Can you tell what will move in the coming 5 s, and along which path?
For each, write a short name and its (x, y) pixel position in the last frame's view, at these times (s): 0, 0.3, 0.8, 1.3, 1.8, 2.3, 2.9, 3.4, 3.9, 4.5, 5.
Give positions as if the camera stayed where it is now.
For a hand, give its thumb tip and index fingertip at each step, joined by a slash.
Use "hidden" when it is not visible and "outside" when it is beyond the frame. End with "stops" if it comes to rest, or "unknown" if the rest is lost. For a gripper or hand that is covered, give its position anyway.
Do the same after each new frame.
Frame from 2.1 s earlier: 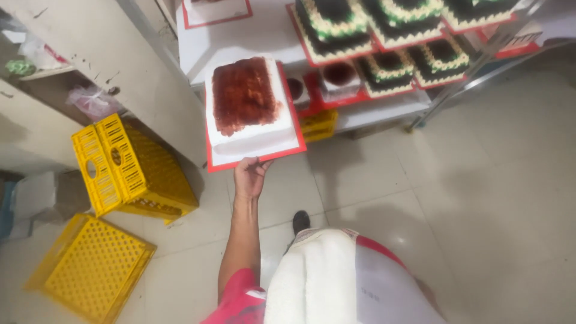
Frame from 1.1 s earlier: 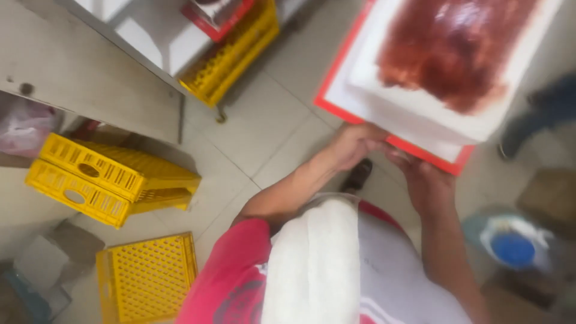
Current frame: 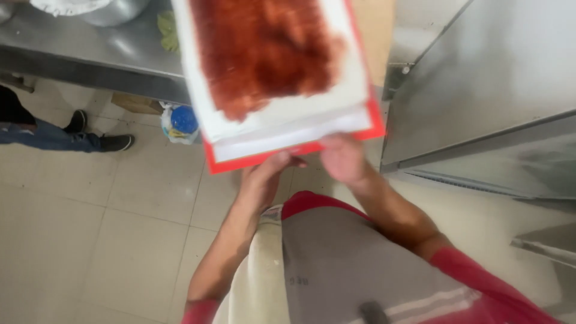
white frosted rectangular cake on red-edged board: (275, 59) (365, 37) (431, 46) (405, 43) (417, 42) (372, 47) (367, 45) (400, 48) (415, 57) (416, 49) (406, 54)
left hand: (278, 153)/(286, 133) (259, 121)/(267, 100) (258, 92)/(264, 85) (278, 89)/(276, 61) (272, 80)/(274, 79) (237, 44)/(239, 32) (307, 44)/(322, 26) (361, 36)/(387, 24) (425, 34)/(449, 27) (388, 52)/(416, 49) (367, 63)/(391, 50)
right hand: (330, 140)/(313, 133) (401, 110)/(394, 68) (471, 115)/(474, 53) (451, 95)/(433, 54) (481, 72)/(454, 41) (407, 99)/(386, 72) (395, 94)/(369, 73) (394, 94)/(368, 67) (382, 99)/(366, 78) (388, 98)/(370, 67) (386, 97)/(364, 76)

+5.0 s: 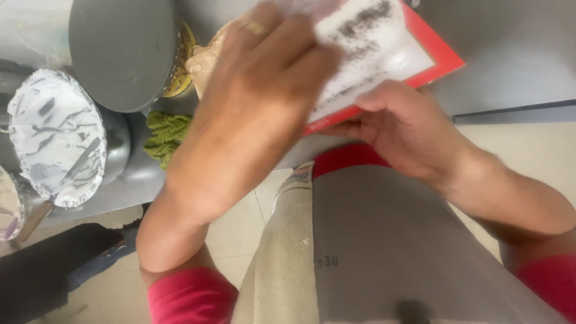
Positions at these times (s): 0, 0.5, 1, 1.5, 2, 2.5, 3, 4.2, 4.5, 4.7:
white frosted rectangular cake on red-edged board: (360, 40) (336, 55) (324, 59) (317, 57) (315, 56) (331, 50) (343, 46) (339, 54) (334, 54) (318, 57)
left hand: (311, 92)/(322, 72) (271, 92)/(276, 87) (262, 107)/(260, 94) (258, 106)/(260, 100) (228, 107)/(222, 98) (263, 86)/(276, 69) (291, 80)/(314, 62) (278, 77)/(299, 68) (264, 92)/(273, 83) (243, 114)/(253, 101)
right hand: (364, 93)/(331, 85) (366, 92)/(334, 67) (386, 81)/(348, 60) (377, 82)/(342, 55) (372, 81)/(338, 64) (370, 87)/(332, 74) (374, 91)/(334, 76) (360, 103)/(329, 82) (360, 102)/(326, 83) (368, 96)/(331, 86)

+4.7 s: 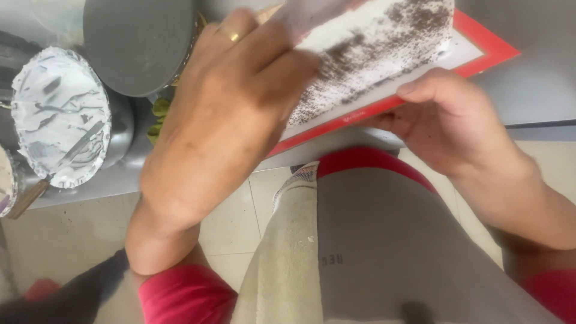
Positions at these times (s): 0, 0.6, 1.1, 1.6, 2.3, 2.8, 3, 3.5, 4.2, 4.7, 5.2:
white frosted rectangular cake on red-edged board: (360, 40) (357, 37) (341, 8) outside (370, 14) outside outside (458, 6) outside (424, 16) (404, 30)
left hand: (285, 88)/(301, 74) (252, 113)/(241, 93) (292, 121)/(296, 85) (276, 108)/(283, 85) (272, 102)/(288, 77) (270, 95)/(270, 73) (280, 100)/(292, 81) (315, 91)/(302, 66) (303, 94)/(304, 93) (286, 96)/(282, 81) (316, 83)/(321, 64)
right hand: (409, 85)/(368, 74) (414, 93)/(382, 63) (371, 99)/(357, 76) (358, 124)/(359, 75) (467, 36)/(432, 23) (534, 53)/(491, 37) (522, 60)/(485, 46) (532, 65)/(486, 31) (528, 53)/(489, 46) (462, 63)/(436, 63) (445, 66)/(408, 63)

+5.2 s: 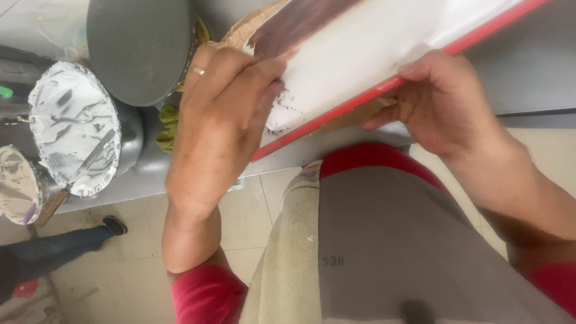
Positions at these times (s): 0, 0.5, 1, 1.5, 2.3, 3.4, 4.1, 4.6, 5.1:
white frosted rectangular cake on red-edged board: (369, 31) (376, 27) (360, 28) (372, 32) (391, 34) (393, 34) (389, 24) (396, 20) (386, 26)
left hand: (277, 88)/(278, 71) (289, 83)/(295, 68) (272, 99)/(279, 85) (281, 82)/(293, 66) (297, 111)/(288, 91) (342, 65)/(354, 47) (344, 64)/(363, 49) (375, 67)/(407, 45) (356, 80)/(383, 53)
right hand: (409, 65)/(376, 63) (409, 65)/(369, 63) (418, 54)/(380, 50) (429, 55)/(396, 54) (481, 49)/(447, 55) (405, 74)/(373, 58) (400, 77)/(369, 67) (396, 81)/(368, 65) (398, 81)/(367, 61)

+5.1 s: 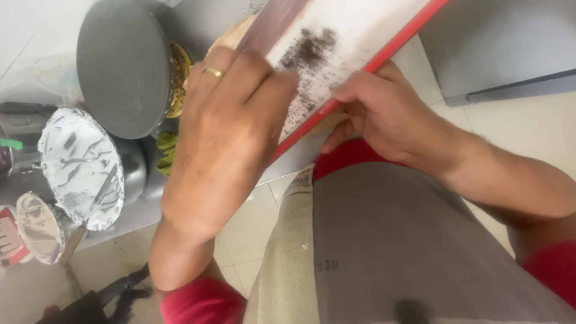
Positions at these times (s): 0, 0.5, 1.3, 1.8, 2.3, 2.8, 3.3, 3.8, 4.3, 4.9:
white frosted rectangular cake on red-edged board: (315, 36) (312, 52) (316, 49) (311, 49) (338, 43) (352, 43) (363, 43) (347, 47) (340, 51) (318, 61)
left hand: (282, 100)/(297, 72) (206, 95)/(201, 89) (260, 114)/(254, 101) (211, 121)/(207, 116) (315, 65)/(323, 45) (362, 5)/outside (358, 24)/(400, 2) (336, 51)/(365, 29) (309, 53)/(331, 38) (220, 58)/(221, 45)
right hand: (340, 85)/(309, 71) (372, 67)/(344, 64) (395, 54)/(375, 67) (359, 75)/(331, 71) (331, 106)/(309, 92) (321, 118)/(305, 98) (322, 118)/(304, 95) (324, 115)/(309, 91) (328, 110)/(308, 101) (366, 84)/(339, 66)

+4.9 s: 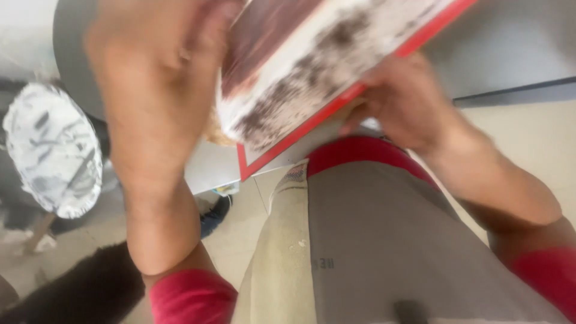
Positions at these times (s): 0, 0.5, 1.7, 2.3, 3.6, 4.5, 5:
white frosted rectangular cake on red-edged board: (320, 45) (320, 37) (335, 33) (373, 29) outside outside (243, 6)
left hand: (215, 30)/(215, 14) (241, 114)/(242, 105) (293, 73)/(301, 59) outside (250, 134)/(252, 118) (293, 137)/(292, 95) (205, 143)/(206, 108)
right hand: (369, 72)/(341, 52) (412, 43)/(393, 47) (348, 88)/(324, 63) (330, 99)/(308, 81) (377, 46)/(368, 6) (357, 63)/(345, 42) (446, 62)/(386, 22)

